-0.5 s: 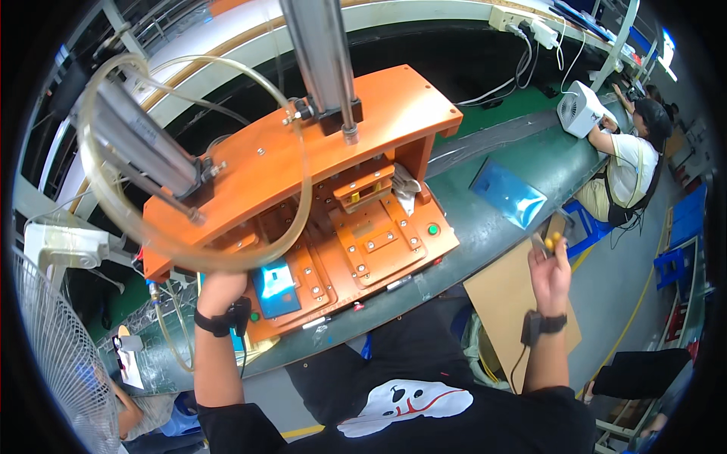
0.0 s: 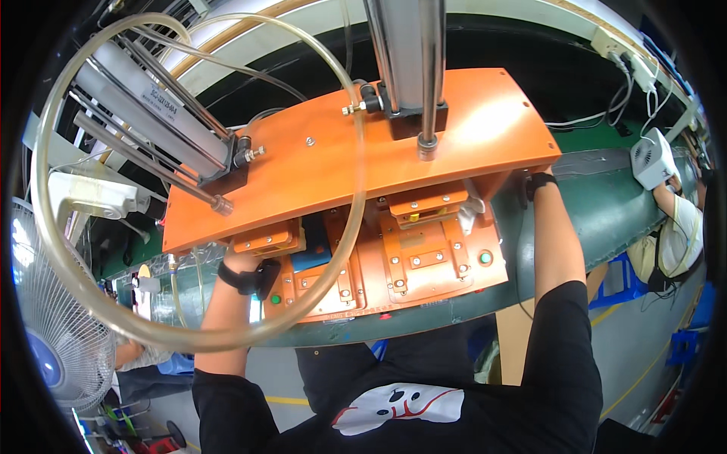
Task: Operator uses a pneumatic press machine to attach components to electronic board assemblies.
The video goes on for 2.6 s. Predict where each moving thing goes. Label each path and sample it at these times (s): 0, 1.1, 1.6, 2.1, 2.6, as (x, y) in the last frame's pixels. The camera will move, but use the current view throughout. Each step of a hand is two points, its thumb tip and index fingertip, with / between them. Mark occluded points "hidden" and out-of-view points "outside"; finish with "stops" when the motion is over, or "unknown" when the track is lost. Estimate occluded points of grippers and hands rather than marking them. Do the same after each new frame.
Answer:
black plastic frame: hidden (491, 176) (549, 279) (415, 337) (295, 284)
right hand: (499, 144)/(496, 144) (508, 171)/(507, 163) (577, 320)/(577, 304) (487, 378)/(480, 372) (336, 316)/(322, 309)

